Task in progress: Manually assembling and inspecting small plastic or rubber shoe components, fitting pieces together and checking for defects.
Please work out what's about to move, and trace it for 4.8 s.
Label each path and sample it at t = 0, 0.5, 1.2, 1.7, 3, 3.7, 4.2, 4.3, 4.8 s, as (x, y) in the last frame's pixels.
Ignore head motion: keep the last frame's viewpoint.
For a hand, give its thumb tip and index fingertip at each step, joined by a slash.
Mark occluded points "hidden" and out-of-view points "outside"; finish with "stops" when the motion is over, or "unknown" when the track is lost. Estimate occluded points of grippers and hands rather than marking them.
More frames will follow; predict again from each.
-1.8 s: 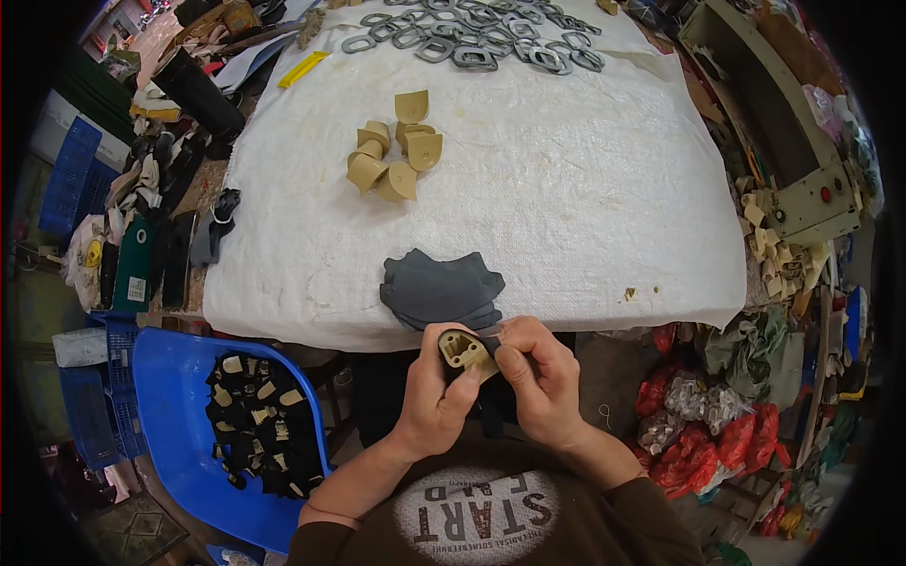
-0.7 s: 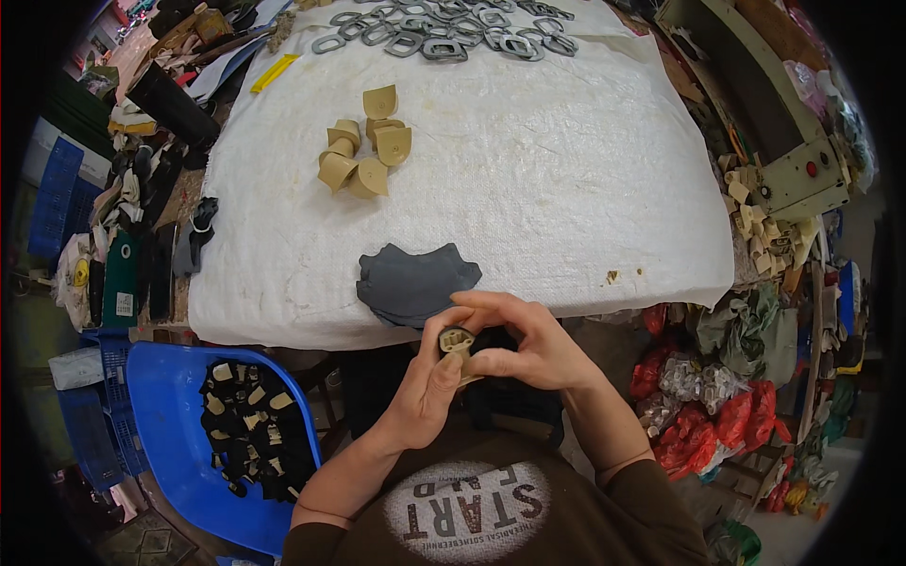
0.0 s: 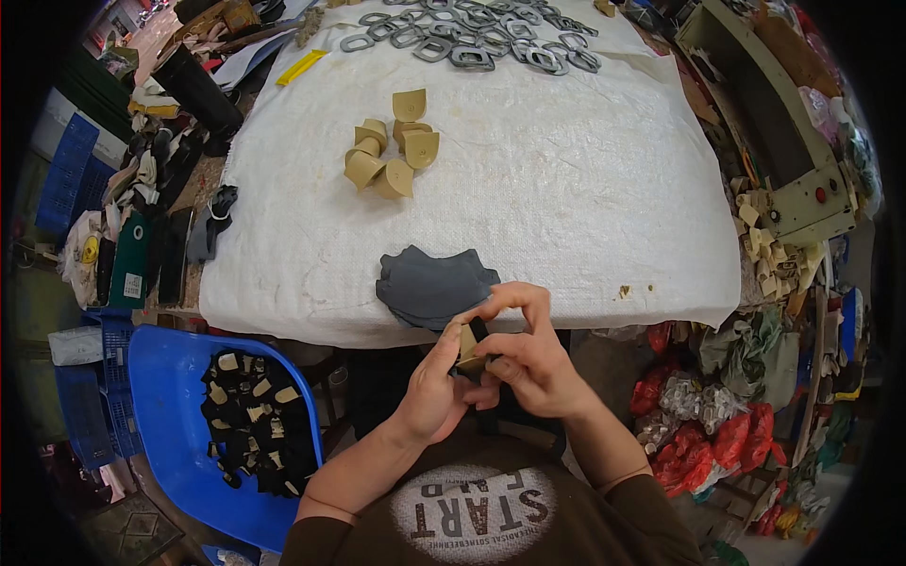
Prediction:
tan shoe heel with black cover: (469, 348) (490, 351) (479, 356) (486, 369) (487, 367) (465, 352) (281, 374) (246, 409) hidden
left hand: (446, 324)/(490, 309) (472, 365)/(495, 323) (473, 360)/(481, 325) (498, 393)/(503, 333) (482, 367)/(492, 317) (443, 336)/(465, 314) (284, 373)/(273, 353) (252, 402)/(235, 389) (395, 336)/(405, 325)
right hand: (485, 371)/(477, 349) (485, 389)/(473, 325) (492, 344)/(463, 337) (486, 345)/(470, 362) (495, 329)/(479, 334) (479, 342)/(449, 316) (462, 319)/(460, 290) (456, 313)/(453, 285) (447, 287)/(451, 285)

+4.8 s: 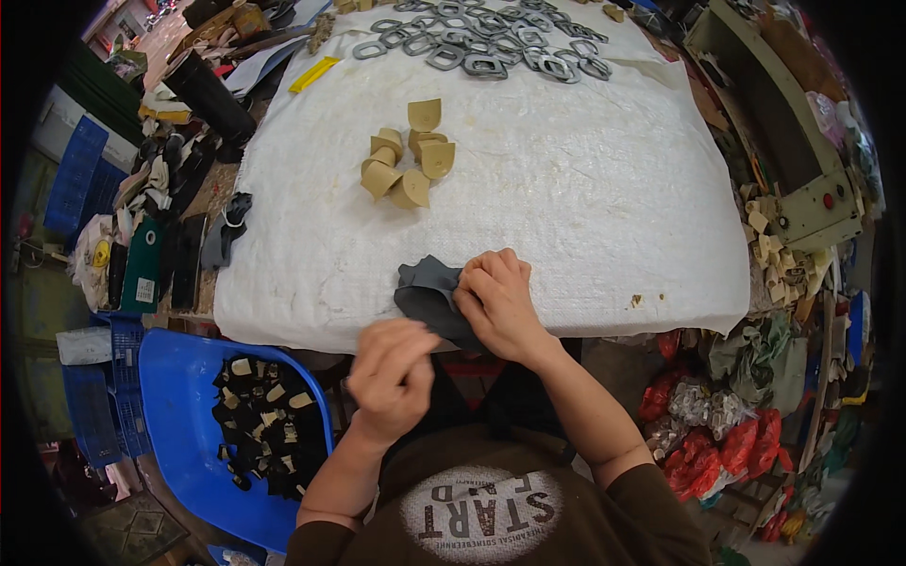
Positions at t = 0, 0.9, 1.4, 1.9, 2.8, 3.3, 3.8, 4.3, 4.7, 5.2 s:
tan plastic shoe heel: (437, 160) (445, 155) (539, 235) (548, 283) (517, 367) (509, 356) (504, 354) (513, 364) (501, 371) (518, 370)
dark gray heel cover piece: (440, 290) (425, 300) (445, 298) (451, 303) (460, 341) (465, 349) (483, 345) (487, 369) (480, 364) (488, 364)
tan plastic shoe heel: (423, 141) (424, 143) (514, 206) (525, 202) stops
tan plastic shoe heel: (425, 115) (425, 115) (524, 175) (535, 172) stops
left hand: (413, 344)/(423, 334) (410, 305)/(440, 293) (433, 309)/(463, 303) (440, 312)/(461, 283) (465, 353)/(489, 308) (463, 360)/(480, 318) (476, 362)/(484, 322) (472, 360)/(499, 342) (502, 378)/(521, 361) (512, 400)/(496, 379)
right hand: (463, 295)/(467, 294) (423, 153)/(458, 129) (529, 238)/(546, 206) (532, 304)/(554, 256) (501, 400)/(526, 339) (494, 383)/(520, 330) (497, 377)/(510, 335) (500, 390)/(514, 342) (491, 405)/(498, 360) (499, 412)/(507, 353)

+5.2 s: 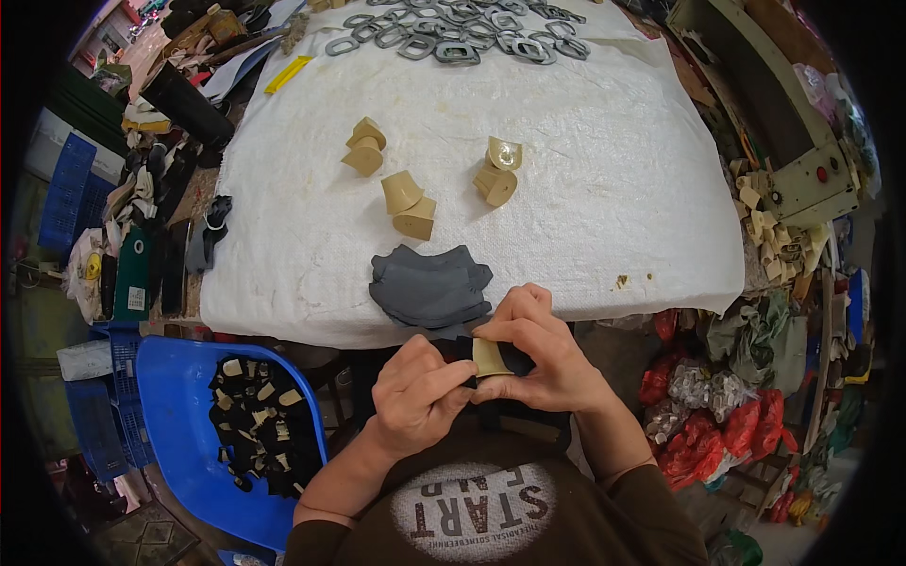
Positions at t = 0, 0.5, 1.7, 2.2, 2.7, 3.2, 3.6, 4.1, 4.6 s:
tan plastic shoe heel: (490, 358) (461, 355) (445, 332) (467, 348) (464, 345) (481, 355) (463, 357) (490, 377) (462, 346)
dark gray heel cover piece: (460, 352) (441, 367) (434, 328) (462, 335) (468, 342) (463, 352) (450, 352) (471, 373) (449, 335)
left hand: (487, 390)/(470, 368) (467, 373)/(468, 332) (444, 341)/(445, 313) (464, 357)/(482, 307) (439, 321)/(491, 333) (454, 353)/(477, 306) (452, 353)/(469, 327) (480, 400)/(500, 332) (442, 356)/(475, 312)
right hand: (476, 402)/(481, 340) (475, 383)/(462, 343) (482, 373)/(465, 336) (480, 370)/(461, 303) (478, 357)/(472, 345) (471, 390)/(457, 328) (468, 382)/(442, 339) (464, 332)/(464, 351) (485, 333)/(448, 317)

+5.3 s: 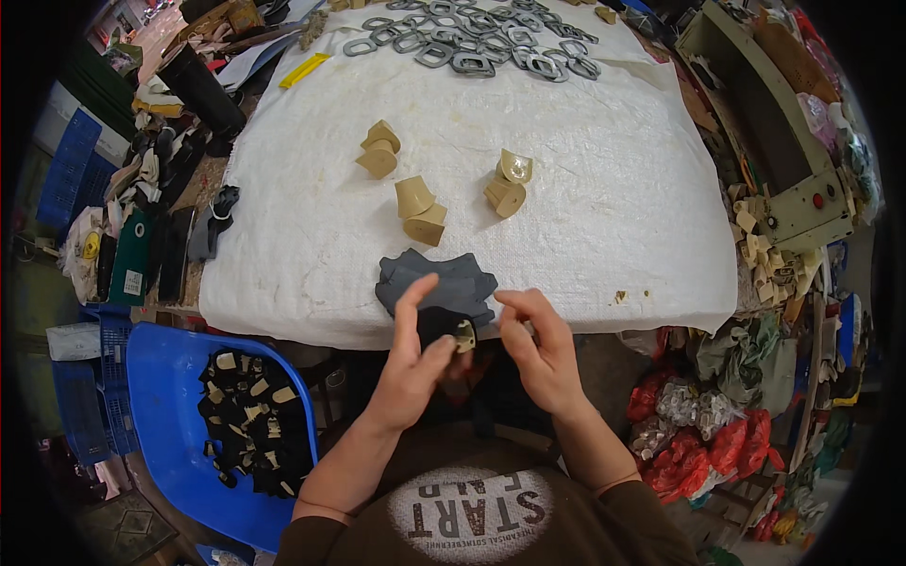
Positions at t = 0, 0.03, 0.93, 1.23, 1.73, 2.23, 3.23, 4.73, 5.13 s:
tan plastic shoe heel: (454, 334) (450, 332) (483, 367) (485, 377) (463, 353) (331, 372) hidden hidden hidden
dark gray heel cover piece: (439, 327) (437, 329) (475, 349) (473, 363) (463, 332) (323, 364) hidden hidden hidden
tan plastic shoe heel: (505, 197) (505, 197) (505, 197) (505, 197) (505, 197) (505, 197) (505, 197) (510, 248) (517, 335)
dark gray heel cover piece: (439, 283) (439, 283) (439, 283) (439, 283) (439, 283) (424, 289) (465, 259) (428, 311) (421, 323)
left hand: (451, 340)/(441, 290) (457, 341)/(438, 288) (474, 366)/(484, 313) (480, 377)/(494, 333) (439, 335)/(465, 316) (314, 374)/(315, 343) (428, 317)/(430, 300) (405, 318)/(433, 287) (406, 330)/(437, 292)
right hand: (498, 333)/(494, 298) (488, 341)/(489, 301) (506, 322)/(485, 313) (487, 350)/(471, 358) (487, 331)/(446, 318) (452, 327)/(452, 299) (476, 271)/(474, 268) (507, 268)/(521, 229) (504, 362)/(532, 297)

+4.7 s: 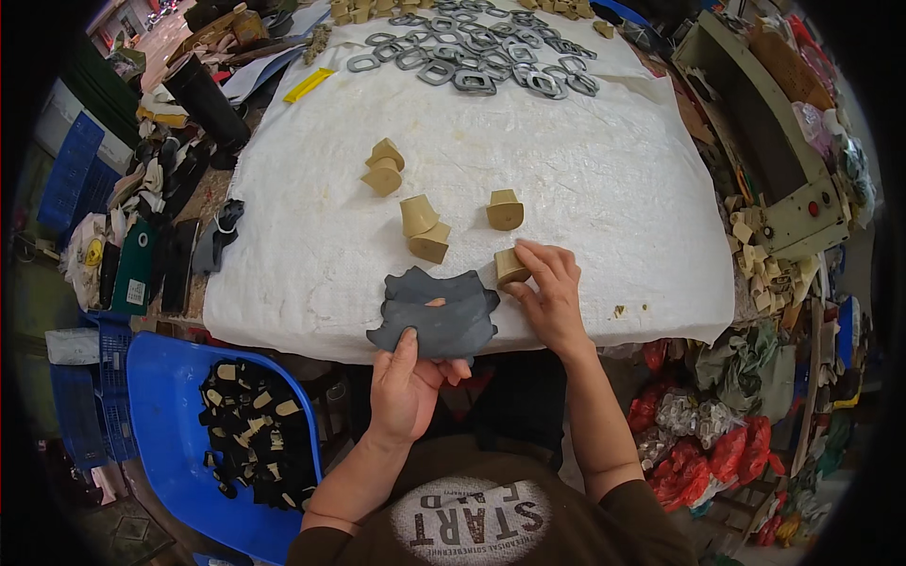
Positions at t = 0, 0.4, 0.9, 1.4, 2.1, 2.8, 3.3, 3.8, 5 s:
tan plastic shoe heel: (512, 266) (521, 351) (477, 381) (480, 361) (493, 354) (483, 379) (497, 369) (491, 381) (464, 374)
dark gray heel cover piece: (433, 327) (428, 339) (426, 352) (437, 354) (485, 328) (513, 386) (471, 364) (463, 373) (451, 385)
left hand: (411, 334)/(439, 304) (413, 346)/(442, 309) (429, 361)/(464, 320) (438, 360)/(460, 315) (474, 365)/(467, 320) (481, 374)/(493, 369) (462, 391)/(461, 372) (492, 404)/(470, 399) (479, 386)/(472, 361)
right hand: (509, 285)/(523, 247) (508, 376)/(535, 315) (469, 407)/(496, 360) (473, 378)/(492, 338) (492, 373)/(493, 351) (480, 411)/(479, 372) (481, 394)/(494, 349) (479, 409)/(485, 369) (489, 380)/(491, 371)

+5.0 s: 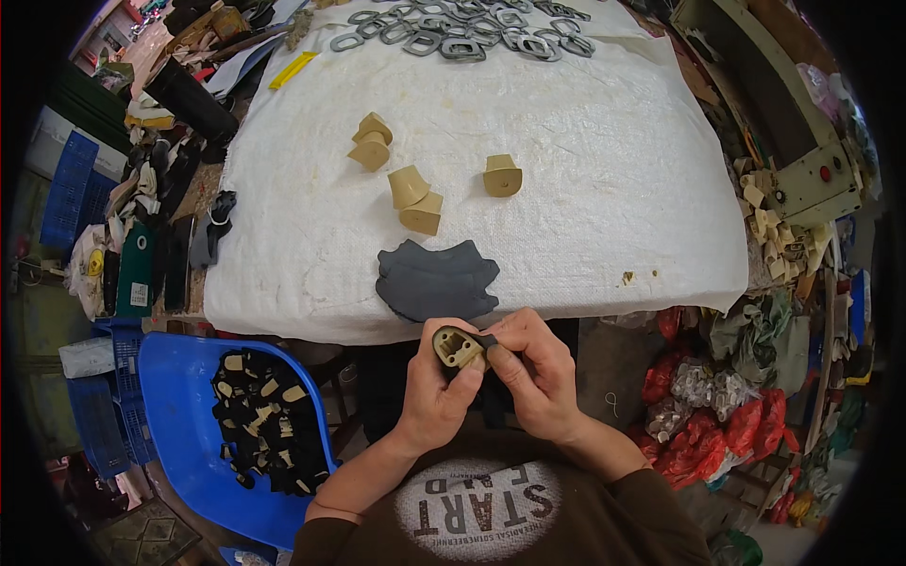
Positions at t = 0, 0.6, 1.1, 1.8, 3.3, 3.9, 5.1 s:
tan plastic shoe heel: (460, 351) (448, 335) (477, 350) (470, 355) (499, 363) (484, 355) (471, 333)
dark gray heel cover piece: (447, 362) (465, 334) (475, 334) (476, 336) (479, 358) (470, 347) (456, 322)
left hand: (478, 362)/(472, 336) (442, 342)/(454, 319) (482, 355)/(492, 322) (446, 322)/(493, 359) (485, 382)/(500, 325) (477, 368)/(494, 323) (468, 341)/(466, 295)
right hand: (488, 356)/(489, 346) (486, 388)/(477, 348) (497, 374)/(474, 314) (488, 364)/(483, 349) (490, 322)/(471, 331) (495, 339)/(453, 324) (486, 342)/(472, 292)

